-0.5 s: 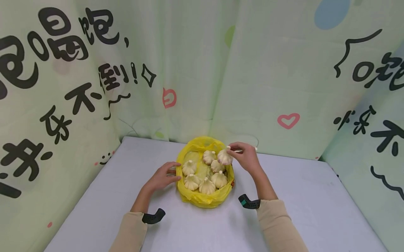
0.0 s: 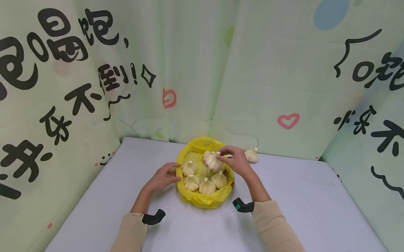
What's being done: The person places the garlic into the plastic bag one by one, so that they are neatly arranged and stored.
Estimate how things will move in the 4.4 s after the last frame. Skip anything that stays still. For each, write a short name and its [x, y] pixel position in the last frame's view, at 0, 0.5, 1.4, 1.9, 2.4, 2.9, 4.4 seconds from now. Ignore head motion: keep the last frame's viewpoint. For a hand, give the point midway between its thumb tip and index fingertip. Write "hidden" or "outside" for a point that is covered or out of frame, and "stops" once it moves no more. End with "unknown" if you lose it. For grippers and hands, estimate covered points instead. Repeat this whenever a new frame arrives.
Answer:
white garlic bulb: [213, 162] [206, 167] [205, 173] stops
right hand: [222, 155] [213, 159] [213, 161] [227, 158] [242, 156] [254, 154] [257, 149]

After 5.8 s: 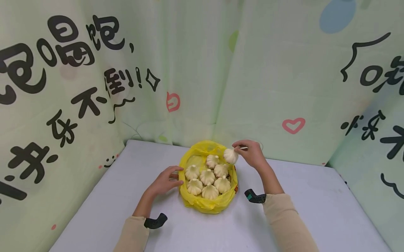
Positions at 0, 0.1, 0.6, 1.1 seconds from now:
white garlic bulb: [231, 155] [226, 155] [209, 157] [201, 163]
right hand: [238, 147] [235, 147] [215, 148] [207, 154]

